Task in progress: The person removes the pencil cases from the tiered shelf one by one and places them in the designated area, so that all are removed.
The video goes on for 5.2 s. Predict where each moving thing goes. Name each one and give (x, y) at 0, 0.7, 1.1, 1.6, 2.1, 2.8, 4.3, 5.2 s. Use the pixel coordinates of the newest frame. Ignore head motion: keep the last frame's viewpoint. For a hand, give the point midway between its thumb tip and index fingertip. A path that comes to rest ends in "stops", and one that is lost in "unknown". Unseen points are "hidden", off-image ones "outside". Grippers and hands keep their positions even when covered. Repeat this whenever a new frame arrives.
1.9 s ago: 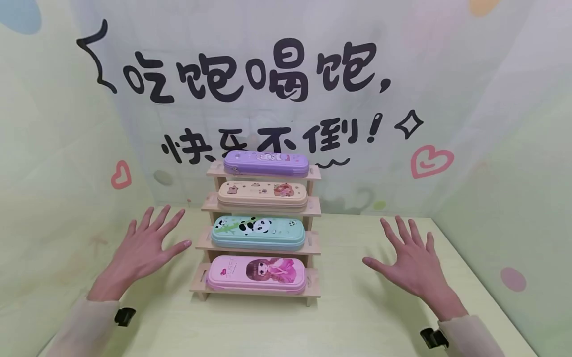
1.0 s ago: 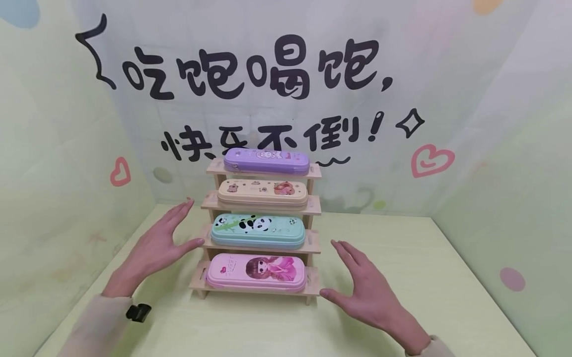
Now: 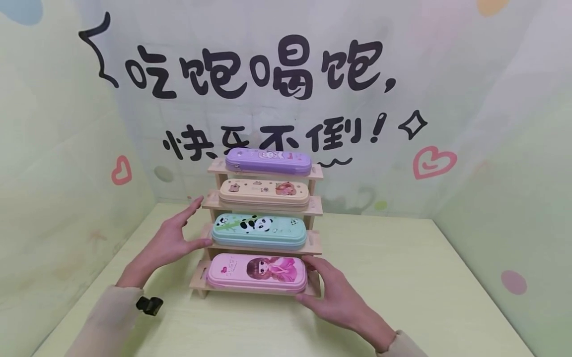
pink pencil case with girl picture: (257, 271) (257, 271) (257, 271) (257, 271) (260, 272) (262, 273) (266, 276) (284, 282)
right hand: (299, 279) (294, 277) (294, 277) (292, 275) (294, 277) (291, 277) (295, 279) (317, 283)

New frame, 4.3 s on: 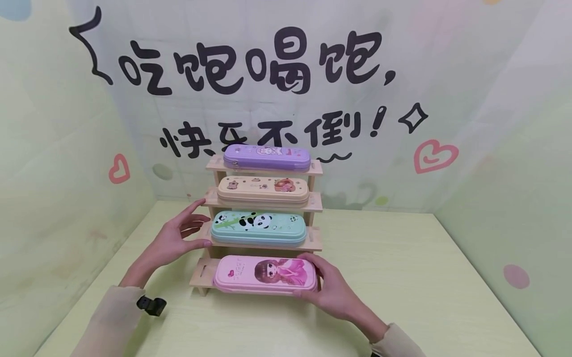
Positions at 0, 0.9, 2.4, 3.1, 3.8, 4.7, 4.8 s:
pink pencil case with girl picture: (265, 274) (284, 280) (380, 255) (386, 244) (378, 234) stops
right hand: (295, 277) (317, 280) (417, 260) (416, 248) (405, 235) stops

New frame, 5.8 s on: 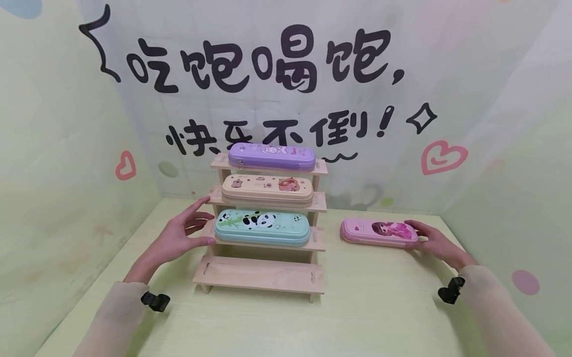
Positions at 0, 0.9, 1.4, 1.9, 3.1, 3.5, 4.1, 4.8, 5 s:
right hand: (409, 234) (408, 233) (411, 232) (409, 236) (339, 244) (316, 238) (306, 231) (299, 229) (297, 228)

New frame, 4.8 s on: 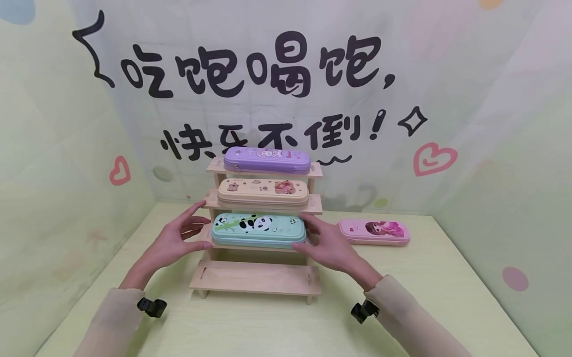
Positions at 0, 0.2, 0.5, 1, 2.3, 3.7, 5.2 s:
mint green panda pencil case: (258, 230) (258, 230) (259, 230) (259, 230) (264, 234) (282, 244) (372, 248)
right hand: (295, 231) (294, 230) (294, 230) (291, 230) (291, 234) (313, 244) (406, 250)

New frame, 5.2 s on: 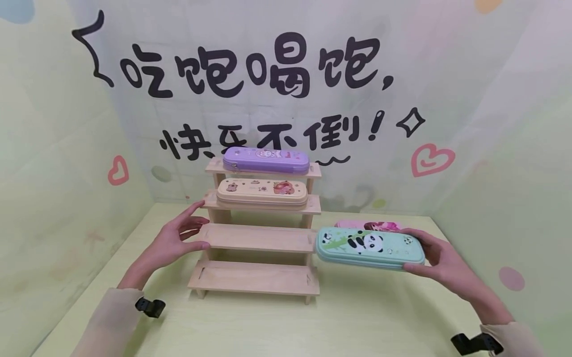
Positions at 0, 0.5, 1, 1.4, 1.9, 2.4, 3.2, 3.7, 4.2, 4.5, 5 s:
right hand: (404, 250) (422, 258) (412, 257) (410, 256) (409, 256) (409, 255) (409, 256) (411, 255) (408, 242) (391, 232) (350, 215)

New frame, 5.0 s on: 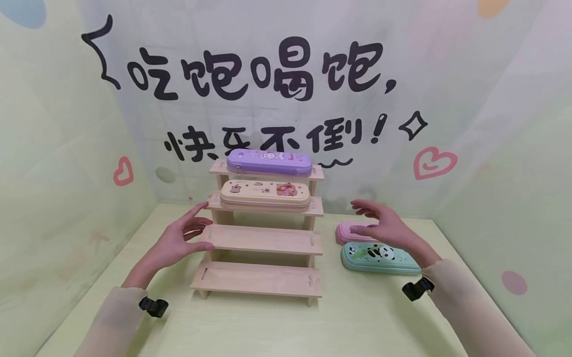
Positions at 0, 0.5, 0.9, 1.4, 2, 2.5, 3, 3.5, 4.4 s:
cream cartoon pencil case: (265, 193) (265, 193) (265, 193) (265, 193) (264, 195) (263, 195) (266, 196) (272, 199) (288, 221)
right hand: (352, 217) (324, 203) (305, 198) (301, 197) (293, 198) (291, 197) (292, 198) (299, 201) (320, 220)

